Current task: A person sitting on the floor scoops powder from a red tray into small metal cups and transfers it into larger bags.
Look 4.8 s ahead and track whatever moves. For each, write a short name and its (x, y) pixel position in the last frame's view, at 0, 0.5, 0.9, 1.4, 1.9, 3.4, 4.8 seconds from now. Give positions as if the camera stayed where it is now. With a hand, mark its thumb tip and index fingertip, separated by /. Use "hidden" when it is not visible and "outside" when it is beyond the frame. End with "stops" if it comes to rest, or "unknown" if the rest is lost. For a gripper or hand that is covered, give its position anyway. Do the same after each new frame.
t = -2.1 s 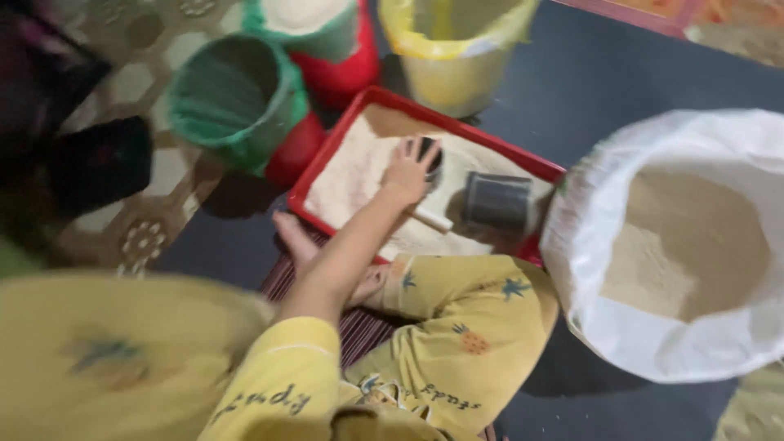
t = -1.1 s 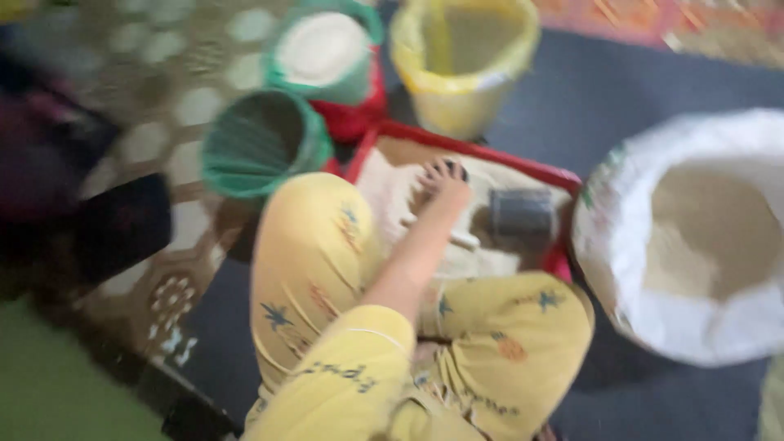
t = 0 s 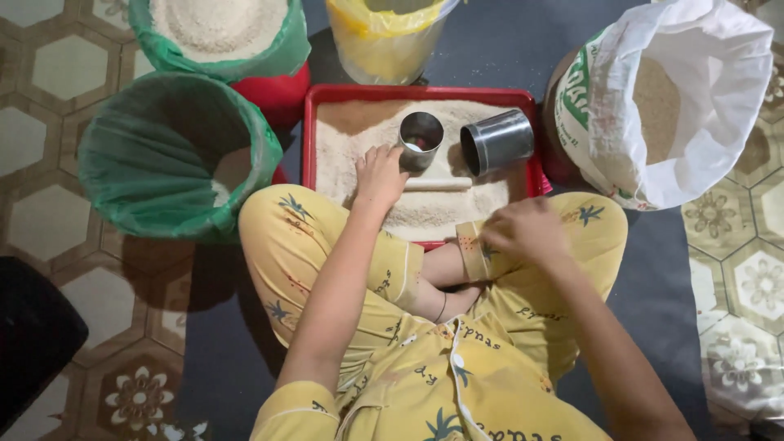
small shiny metal cup: (420, 138) (420, 138) (420, 138) (420, 138) (420, 138) (420, 138) (416, 123)
large dark metal cup: (497, 142) (497, 142) (497, 142) (497, 142) (490, 136) (482, 131) (504, 125)
white leveling tube: (437, 185) (437, 185) (437, 185) (423, 180) (402, 137) (333, 161) (333, 161)
nearly empty red bucket with green liner: (179, 157) (179, 157) (179, 157) (179, 157) (179, 157) (155, 167) (174, 172)
left hand: (408, 174)/(401, 151) (459, 254)/(463, 234) (468, 252)/(472, 243) (407, 179)/(406, 174) (390, 167)/(381, 159) (248, 178)/(240, 171) (419, 152)/(417, 141)
right hand: (482, 234)/(492, 222) (465, 273)/(476, 261) (461, 286)/(468, 287) (458, 199)/(457, 190) (467, 167)/(503, 123) (464, 162)/(496, 122) (474, 159)/(510, 121)

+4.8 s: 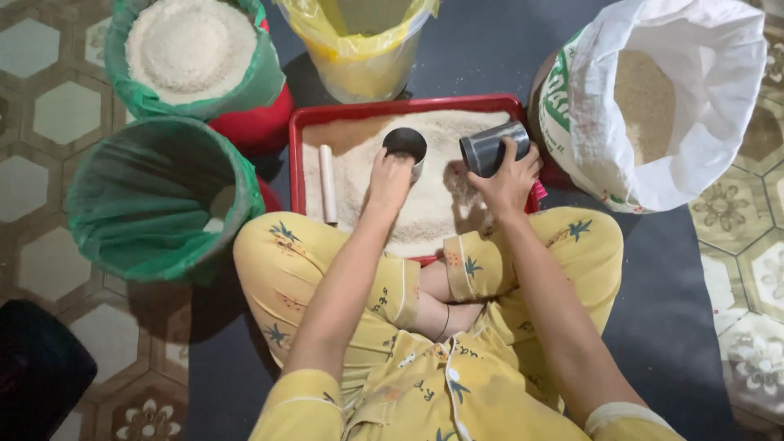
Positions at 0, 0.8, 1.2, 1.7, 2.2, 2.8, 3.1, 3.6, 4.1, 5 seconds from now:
small shiny metal cup: (404, 151) (361, 171) (363, 166) (393, 171) (385, 175) (405, 181) (409, 173) (405, 180) stops
large dark metal cup: (495, 148) (411, 197) (436, 156) (460, 151) (469, 179) (448, 185) (465, 173) (437, 141) (431, 136) (486, 169)
white leveling tube: (327, 184) (327, 184) (327, 184) (327, 184) (327, 184) (327, 184) (327, 184) (327, 184) (336, 177) (436, 186)
left hand: (415, 174)/(412, 163) (361, 168)/(348, 169) (364, 164)/(353, 164) (403, 171)/(390, 162) (403, 166)/(389, 183) (431, 183)/(431, 183) (429, 186)/(431, 185) (365, 173)/(357, 161) (333, 185)/(332, 184) (431, 182)/(428, 167)
right hand: (469, 180)/(503, 142) (440, 248)/(432, 197) (443, 209)/(453, 159) (446, 178)/(475, 146) (488, 173)/(512, 159) (485, 161)/(514, 146) (482, 173)/(523, 146) (438, 179)/(459, 135) (440, 178)/(450, 138) (489, 171)/(513, 134)

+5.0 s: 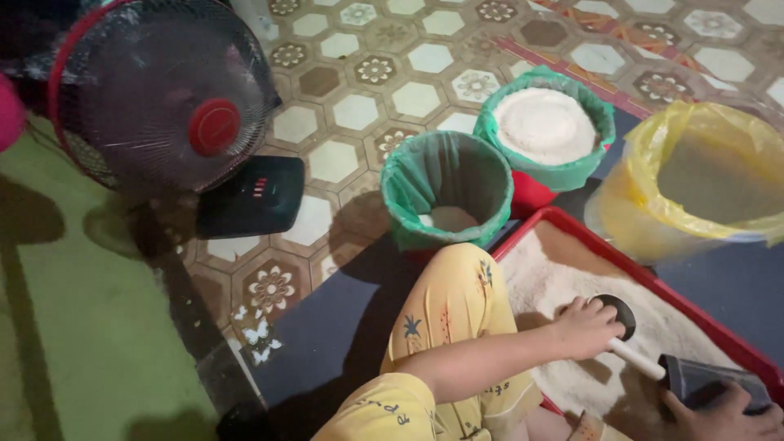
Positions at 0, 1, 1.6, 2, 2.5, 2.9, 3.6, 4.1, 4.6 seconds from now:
small shiny metal cup: (611, 318) (609, 314) (408, 199) (392, 183) (405, 152) (540, 185) (594, 296) (579, 320) (587, 287)
large dark metal cup: (714, 390) (698, 387) (696, 381) (700, 386) (692, 382) (695, 388) (697, 385) (651, 369) (667, 370)
white leveling tube: (627, 353) (582, 360) stops
left hand: (611, 344)/(618, 331) (597, 346)/(601, 285) (422, 231)/(378, 168) (395, 208)/(409, 153) (435, 161)/(443, 146) (514, 216)/(540, 145) (597, 326)/(591, 314) (594, 324)/(580, 313) (592, 312)/(588, 305)
right hand: (671, 390)/(733, 387) (649, 392)/(710, 385) (657, 387)/(713, 380) (663, 392)/(721, 383) (648, 388)/(710, 380) (649, 385)/(713, 385) (644, 377)/(715, 390) (616, 364)/(674, 372) (659, 368)/(706, 396)

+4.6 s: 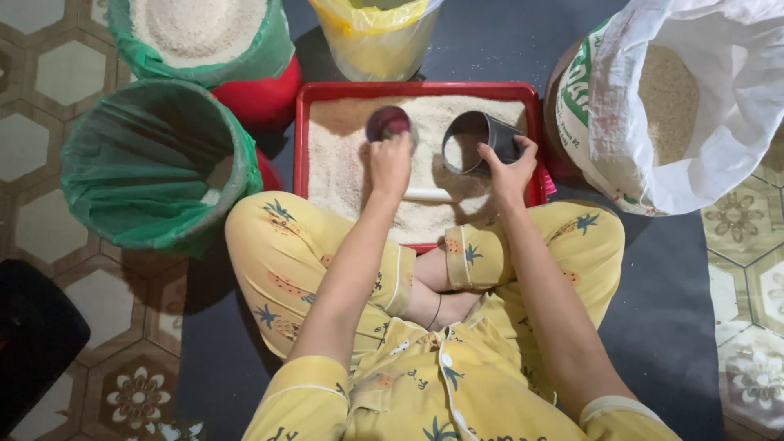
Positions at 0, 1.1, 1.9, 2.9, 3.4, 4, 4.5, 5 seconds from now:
small shiny metal cup: (391, 127) (419, 147) (417, 147) (417, 147) (414, 144) (66, 297) (169, 215) (64, 168)
large dark metal cup: (483, 142) (487, 118) (476, 111) (503, 139) (506, 142) (515, 140) (522, 138) (514, 132)
white leveling tube: (424, 194) (424, 194) (426, 186) (438, 165) (436, 195) stops
left hand: (413, 142)/(407, 139) (417, 153)/(407, 134) (429, 193)/(427, 186) (431, 171)/(424, 153) (436, 168)/(398, 121) (138, 287)/outside (205, 236)/(131, 191) (93, 160)/(51, 120)
right hand: (476, 146)/(516, 137) (463, 150)/(508, 112) (460, 152)/(479, 109) (478, 168)/(509, 131) (482, 172)/(513, 133) (502, 158)/(535, 125) (506, 159)/(536, 123) (499, 155)/(526, 118)

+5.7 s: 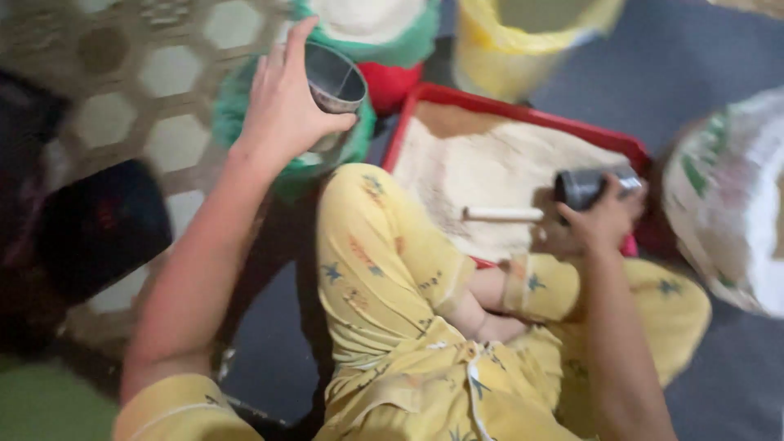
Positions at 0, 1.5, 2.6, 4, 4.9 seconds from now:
small shiny metal cup: (328, 83) (507, 177) (499, 175) (507, 185) (512, 159)
large dark metal cup: (597, 189) (593, 186) (581, 157) (589, 201) (574, 193)
left hand: (350, 122)/(312, 23) (514, 196)/(512, 196) (494, 215)/(494, 214) (496, 208)/(496, 189) (523, 193)/(512, 145)
right hand: (565, 209)/(608, 177) (574, 197)/(632, 183) (553, 192)/(586, 154) (560, 217)/(601, 189) (551, 205)/(604, 198)

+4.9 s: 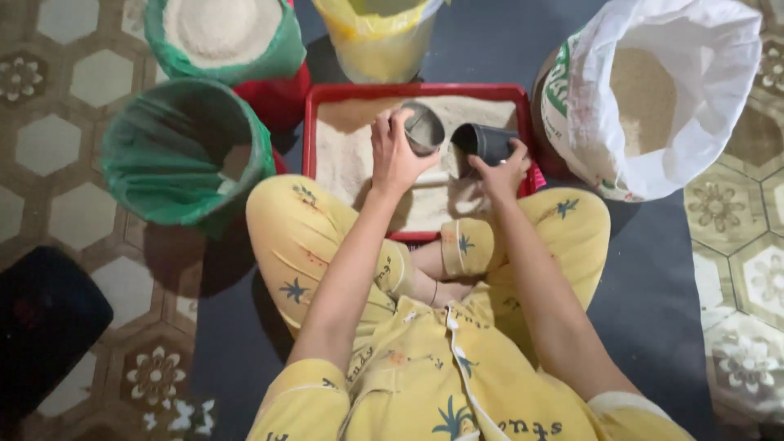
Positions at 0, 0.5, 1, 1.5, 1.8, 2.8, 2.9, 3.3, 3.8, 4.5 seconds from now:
small shiny metal cup: (419, 129) (326, 105) (167, 123) (342, 100) (405, 121) (413, 141) (413, 141) (413, 141) (413, 141) (417, 135)
nearly empty red bucket with green liner: (187, 153) (187, 153) (187, 153) (187, 153) (187, 153) (212, 145) (214, 141) (219, 140) (216, 130) (214, 145)
left hand: (436, 157)/(410, 115) (347, 133)/(306, 82) (217, 136)/(221, 111) (355, 130)/(345, 56) (405, 147)/(404, 86) (296, 156)/(289, 155) (298, 157)/(292, 154) (300, 152)/(295, 149) (293, 155)/(286, 148) (450, 146)/(405, 111)
right hand: (468, 161)/(511, 141) (499, 158)/(535, 150) (492, 165)/(528, 150) (493, 166)/(529, 148) (485, 165)/(528, 147) (483, 162)/(525, 142) (483, 162)/(524, 143) (480, 164)/(521, 143) (479, 165)/(522, 142) (475, 164)/(518, 135)

